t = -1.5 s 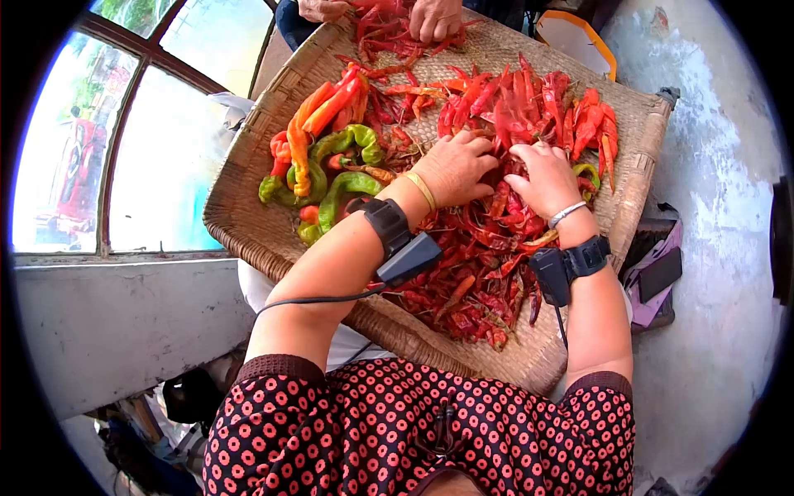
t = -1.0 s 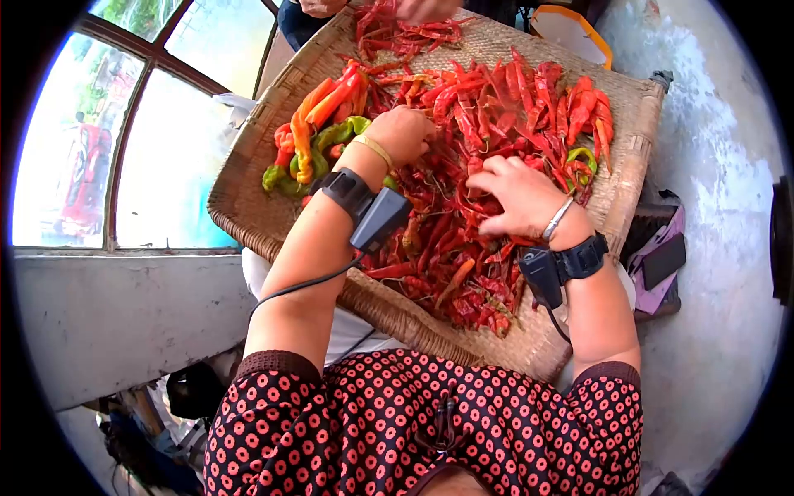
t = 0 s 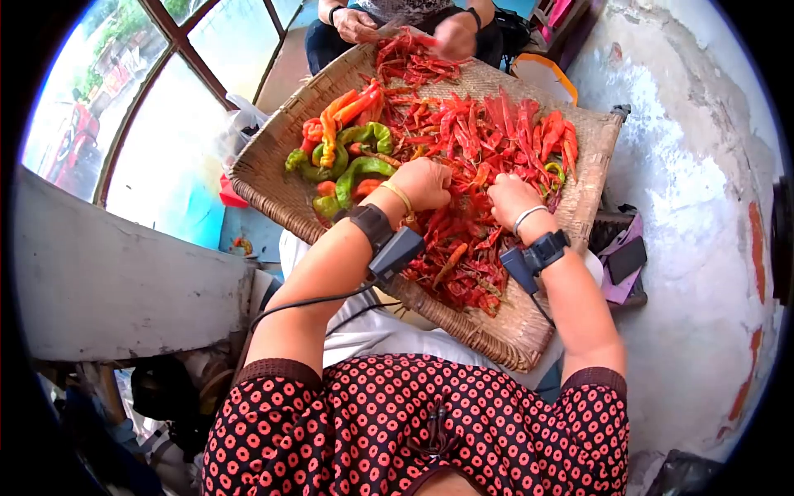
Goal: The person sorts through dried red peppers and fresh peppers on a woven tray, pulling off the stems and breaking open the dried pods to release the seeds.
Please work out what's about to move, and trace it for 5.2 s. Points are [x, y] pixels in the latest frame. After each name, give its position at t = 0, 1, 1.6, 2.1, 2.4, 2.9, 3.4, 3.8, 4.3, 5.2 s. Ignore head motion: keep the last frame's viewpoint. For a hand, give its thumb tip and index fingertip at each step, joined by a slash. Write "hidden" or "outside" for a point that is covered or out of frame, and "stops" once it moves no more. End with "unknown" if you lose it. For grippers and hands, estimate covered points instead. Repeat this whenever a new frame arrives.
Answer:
dried red pepper: hidden [478, 170] [489, 176] [441, 111] hidden hidden hidden hidden hidden hidden
left hand: [442, 192]/[439, 185] [462, 164]/[463, 160] [480, 185]/[479, 177] [435, 110]/[440, 112] [472, 162]/[472, 162] [464, 187]/[456, 191] [448, 181]/[433, 177] [448, 183]/[437, 179] [450, 183]/[444, 182] [431, 172]/[419, 176]
right hand: [497, 203]/[496, 198] [482, 179]/[480, 172] [488, 181]/[485, 174] [504, 176]/[501, 178] [481, 192]/[479, 195] [473, 197]/[471, 203] [455, 232]/[454, 218] [466, 224]/[468, 221] [479, 191]/[479, 198] [481, 197]/[483, 199]

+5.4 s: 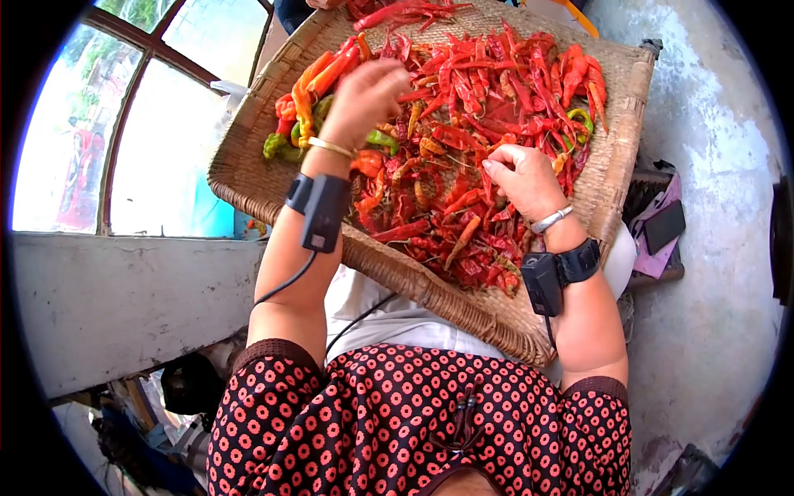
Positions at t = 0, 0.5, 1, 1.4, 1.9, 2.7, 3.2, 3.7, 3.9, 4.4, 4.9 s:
long dried red pepper: [401, 232] [401, 232] [403, 242] [423, 184] [482, 148] [479, 134] hidden hidden hidden hidden hidden
dried red pepper: hidden hidden hidden hidden hidden hidden hidden hidden hidden [472, 134] [369, 21]
left hand: [406, 77]/[401, 64] [441, 97]/[443, 103] [453, 118]/[448, 118] [441, 107]/[438, 109] [441, 102]/[443, 105] [469, 138]/[467, 149] [407, 54]/[410, 54] [468, 171]/[467, 171] [452, 135]/[454, 135] [471, 141]/[473, 148] [414, 79]/[415, 82]
right hand: [486, 162]/[490, 165] [460, 178]/[464, 181] [428, 244]/[428, 230] [445, 207]/[448, 195] [488, 147]/[484, 146] [491, 140]/[489, 145] [494, 135]/[492, 143] [501, 132]/[497, 138] [509, 131]/[504, 138] [480, 149]/[475, 162] [479, 157]/[477, 163]

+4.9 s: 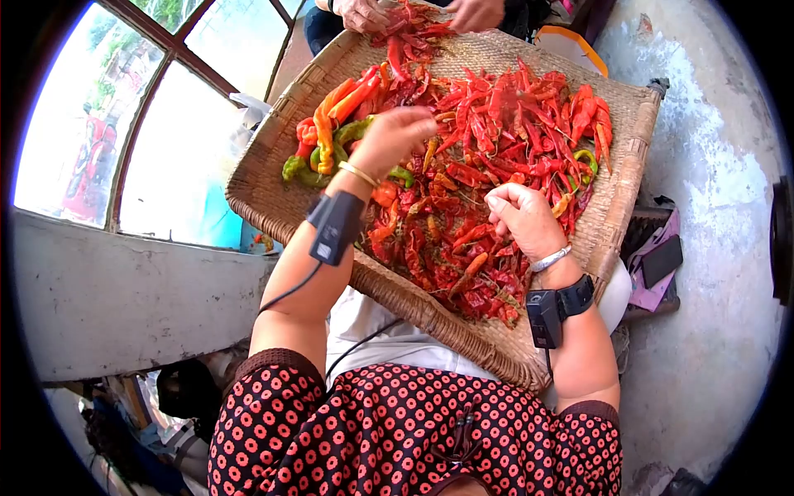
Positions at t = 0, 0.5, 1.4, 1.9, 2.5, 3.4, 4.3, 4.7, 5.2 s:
slender orange-red dried pepper: [470, 273] [470, 273] [470, 273] [457, 285] [466, 272] stops
curved dried red pepper: hidden hidden hidden hidden hidden [469, 238] [465, 161] [416, 92] [416, 92]
left hand: [434, 119]/[434, 120] [442, 200]/[445, 189] [460, 186]/[471, 161] [441, 198]/[446, 189] [434, 113]/[433, 103] [473, 202]/[465, 197] [461, 156]/[462, 159] [491, 211]/[500, 199] [432, 115]/[430, 113]
right hand: [490, 197]/[488, 202] [487, 207]/[489, 203] [464, 249]/[463, 235] [476, 268]/[475, 256] [475, 251]/[476, 245] [486, 234]/[491, 230] [507, 187]/[499, 189] [517, 180]/[503, 184] [490, 211]/[503, 210]

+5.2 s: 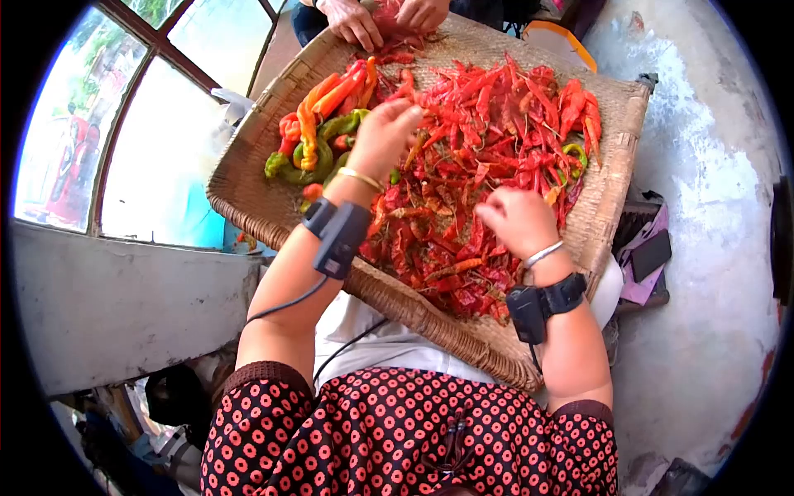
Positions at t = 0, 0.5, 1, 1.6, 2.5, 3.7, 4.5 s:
yellow-orange dried pepper: [552, 196] [552, 196] [552, 196] [552, 196] [552, 196] [515, 174] [496, 158]
left hand: [421, 108]/[418, 106] [479, 203]/[461, 211] [409, 95]/[418, 100] [440, 119]/[439, 97] [419, 133]/[410, 128] [430, 138]/[423, 133] [503, 165]/[494, 174]
right hand: [480, 207]/[493, 206] [466, 219]/[472, 216] [460, 219]/[469, 216] [464, 226]/[469, 219] [531, 186]/[544, 180] [533, 185]/[528, 176] [512, 185]/[511, 176]

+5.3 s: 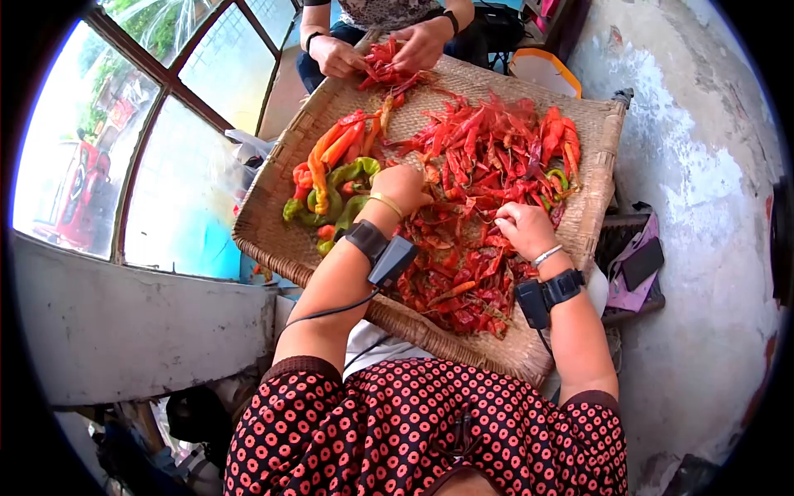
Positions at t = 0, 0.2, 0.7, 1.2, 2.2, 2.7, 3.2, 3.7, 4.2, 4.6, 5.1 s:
left hand: [429, 193]/[410, 190] [418, 187]/[409, 184] [442, 189]/[439, 176] [427, 193]/[421, 185] [426, 145]/[423, 138] [465, 213]/[461, 209] [421, 146]/[417, 143] [478, 206]/[475, 208] [420, 136]/[419, 128] [466, 206]/[462, 204] [460, 223]/[460, 214]
right hand: [497, 218]/[500, 214] [496, 220]/[501, 215] [462, 312]/[457, 304] [457, 267]/[458, 257] [484, 240]/[482, 224] [479, 229]/[483, 226] [479, 231]/[482, 224] [480, 232]/[481, 227] [470, 250]/[475, 241] [470, 238]/[473, 236] [475, 217]/[478, 215]

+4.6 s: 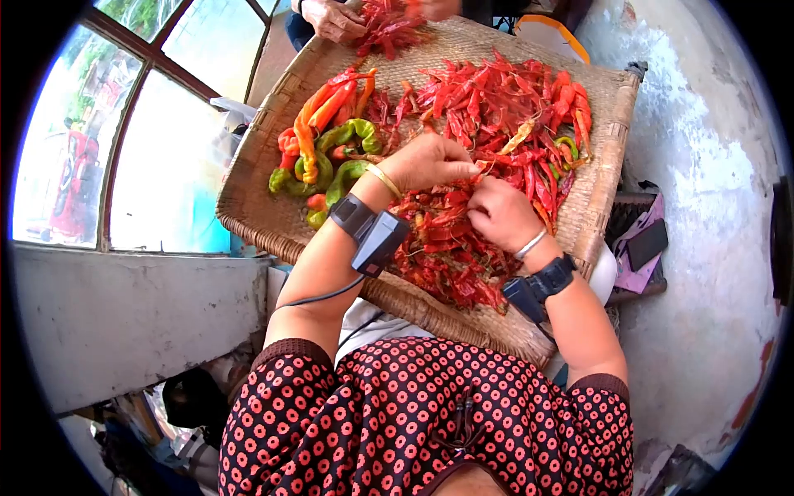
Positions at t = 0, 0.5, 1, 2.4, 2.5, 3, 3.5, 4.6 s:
dried red pepper: hidden hidden hidden hidden [446, 224] [466, 166] hidden hidden
left hand: [471, 173]/[466, 171] [464, 192]/[463, 182] [461, 153]/[462, 144] [463, 197]/[464, 187] [453, 202]/[458, 197] [473, 171]/[475, 172] [453, 163]/[453, 155] [449, 125]/[444, 109]
right hand: [474, 208]/[477, 205] [481, 185]/[484, 183] [469, 230]/[469, 226] [471, 238]/[473, 234] [471, 227]/[468, 223] [471, 202]/[469, 200] [454, 235]/[459, 226] [491, 175]/[475, 189]

